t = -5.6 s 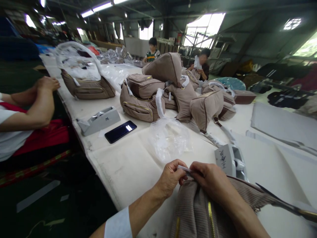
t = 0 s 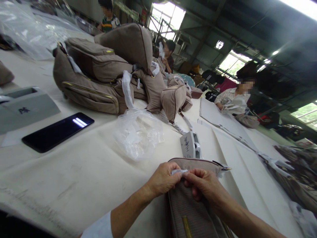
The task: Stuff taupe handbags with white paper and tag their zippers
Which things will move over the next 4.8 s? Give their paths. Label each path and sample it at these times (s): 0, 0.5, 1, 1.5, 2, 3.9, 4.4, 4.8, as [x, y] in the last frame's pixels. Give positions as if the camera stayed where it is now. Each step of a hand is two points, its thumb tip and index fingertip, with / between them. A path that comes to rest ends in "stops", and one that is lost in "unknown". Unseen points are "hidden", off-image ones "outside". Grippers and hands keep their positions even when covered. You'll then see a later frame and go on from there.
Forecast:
taupe handbag with gold zippers: [193, 202] [194, 203] [191, 202] [183, 200] [190, 206] [168, 187] [179, 125] [155, 92]
small white paper piece: [179, 172] [178, 171] [179, 172] [171, 173] [171, 180] [153, 163] hidden hidden
left hand: [184, 174]/[181, 177] [183, 173]/[181, 177] [185, 173]/[180, 177] [184, 178]/[178, 185] [178, 181]/[175, 188] unknown
right hand: [184, 172]/[187, 184] [183, 174]/[185, 184] [182, 176]/[182, 183] [180, 180]/[181, 191] [182, 173]/[179, 175] unknown

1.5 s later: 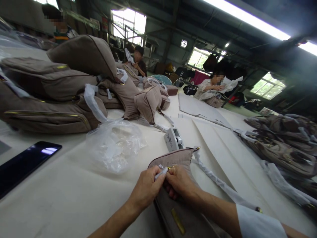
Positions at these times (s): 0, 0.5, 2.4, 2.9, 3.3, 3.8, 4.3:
taupe handbag with gold zippers: [177, 195] [184, 198] [162, 188] [157, 125] [125, 100] [75, 62] [74, 61]
taupe handbag with gold zippers: [148, 102] [148, 102] [148, 102] [148, 102] [148, 102] [149, 106] [154, 90]
small white paper piece: [162, 173] [163, 180] [142, 169] hidden hidden hidden hidden
left hand: [166, 175]/[161, 183] [160, 179]/[159, 187] unknown
right hand: [164, 178]/[166, 188] [164, 171]/[161, 173] unknown

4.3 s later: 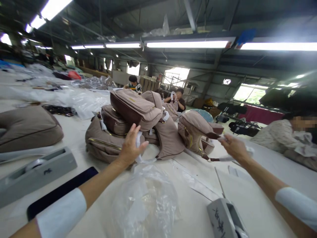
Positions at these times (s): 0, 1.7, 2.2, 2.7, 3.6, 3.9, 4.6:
taupe handbag with gold zippers: [197, 132] hidden hidden outside outside outside outside
small white paper piece: hidden hidden [169, 187] hidden outside outside outside
right hand: [218, 140]/[220, 143] [147, 197]/[143, 197] [170, 178]/[173, 181] unknown

